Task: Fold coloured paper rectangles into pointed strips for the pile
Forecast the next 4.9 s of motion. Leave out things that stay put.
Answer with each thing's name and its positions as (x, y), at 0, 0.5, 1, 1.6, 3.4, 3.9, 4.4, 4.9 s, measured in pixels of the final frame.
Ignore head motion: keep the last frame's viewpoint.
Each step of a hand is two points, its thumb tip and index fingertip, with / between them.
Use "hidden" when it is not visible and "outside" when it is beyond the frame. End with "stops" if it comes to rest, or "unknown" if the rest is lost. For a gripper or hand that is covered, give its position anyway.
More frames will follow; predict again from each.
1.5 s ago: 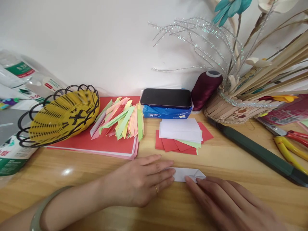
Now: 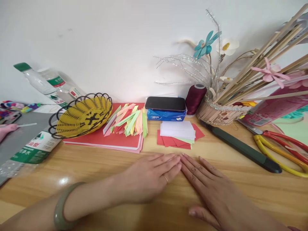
white folded paper strip: (177, 164) (175, 164) (178, 163) (178, 160) (186, 171) (182, 158) (187, 160) (185, 151)
left hand: (172, 183)/(178, 165) (159, 195)/(167, 169) (171, 169)/(170, 166) (169, 157)/(168, 161) (177, 170)/(176, 172) (170, 156)/(166, 164) (171, 160)/(169, 168) (161, 147)/(162, 154)
right hand: (186, 205)/(181, 164) (188, 205)/(180, 165) (193, 176)/(183, 167) (188, 161)/(185, 163) unknown

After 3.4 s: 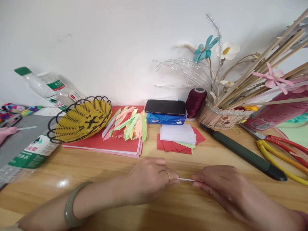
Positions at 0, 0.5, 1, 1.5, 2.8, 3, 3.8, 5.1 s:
white folded paper strip: (185, 180) (182, 165) (186, 167) (184, 156) (128, 115) (121, 120) stops
left hand: (177, 178)/(175, 179) (169, 163)/(166, 171) (171, 167)/(168, 175) (160, 154)/(161, 160) (132, 122)/(131, 124) (152, 137)/(150, 137) (163, 139)/(160, 140) (169, 136)/(169, 136)

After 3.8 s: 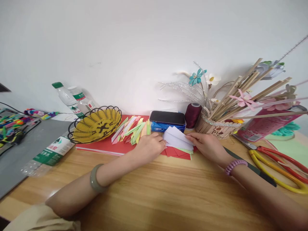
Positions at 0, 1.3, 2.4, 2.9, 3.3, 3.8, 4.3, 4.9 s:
white paper rectangle: (178, 138) (178, 141) (177, 170) (179, 173) stops
left hand: (165, 145)/(162, 146) (170, 142)/(170, 142) (167, 176)/(169, 178) (168, 175)/(170, 180) (164, 172)/(167, 175) (163, 169)/(164, 172) (161, 171)/(163, 170) (159, 167)/(162, 170)
right hand: (187, 140)/(188, 138) (186, 142)/(187, 139) (195, 182)/(185, 178) (194, 179)/(195, 183) (194, 173)/(196, 176) (193, 170)/(194, 174) (193, 170)/(193, 172) (194, 173)/(194, 176)

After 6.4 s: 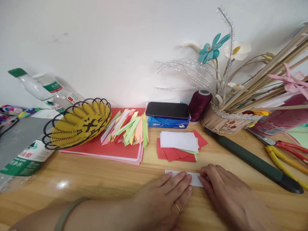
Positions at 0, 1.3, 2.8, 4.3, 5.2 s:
white paper rectangle: (187, 178) (180, 172) (184, 169) (193, 172) (180, 191)
left hand: outside/(191, 187) (161, 224)/(168, 179) (174, 173)/(173, 173) (169, 165)/(173, 169) (187, 181)/(194, 174)
right hand: (203, 180)/(204, 185) outside/(194, 180) (198, 182)/(187, 177) (214, 174)/(208, 180) (215, 184)/(202, 165)

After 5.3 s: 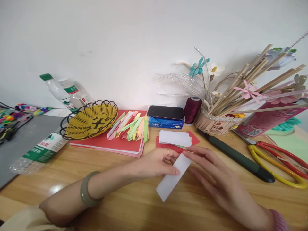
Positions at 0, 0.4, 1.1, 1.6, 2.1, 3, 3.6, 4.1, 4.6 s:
white paper rectangle: (174, 176) (176, 174) (178, 172) (185, 160) (181, 168) (182, 171) (181, 176) (179, 166) (180, 167)
left hand: (180, 175)/(187, 165) (181, 174)/(187, 171) (176, 174)/(179, 167) (183, 151)/(187, 146) (190, 174)/(186, 160) (169, 182)/(169, 183) (164, 194)/(168, 187) (161, 182)/(168, 176) (162, 182)/(167, 178)
right hand: (196, 169)/(184, 156) (197, 170)/(187, 165) (189, 176)/(181, 164) (186, 165)/(182, 163) (192, 172)/(182, 159) (183, 183)/(180, 184) (178, 190)/(178, 201) (180, 187)/(172, 181) (177, 181)/(177, 186)

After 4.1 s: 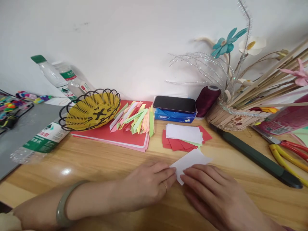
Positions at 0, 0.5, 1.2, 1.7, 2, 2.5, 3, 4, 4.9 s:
white paper rectangle: (191, 166) (191, 166) (190, 163) (189, 163) (188, 163) (190, 163) (187, 189) (194, 194) (193, 196)
left hand: (169, 181)/(177, 175) (171, 181)/(176, 177) (170, 186)/(178, 176) (174, 187)/(178, 176) (173, 184)/(178, 177) (173, 183)/(175, 177) (174, 176)/(172, 174) (174, 174)/(181, 169) (175, 175)/(179, 168)
right hand: (191, 189)/(181, 180) (188, 181)/(187, 186) (188, 172)/(188, 180) (186, 171)/(188, 180) (189, 171)/(194, 176) (208, 194)/(187, 182) (195, 218)/(172, 206) (197, 177)/(186, 172) (197, 183)/(184, 171)

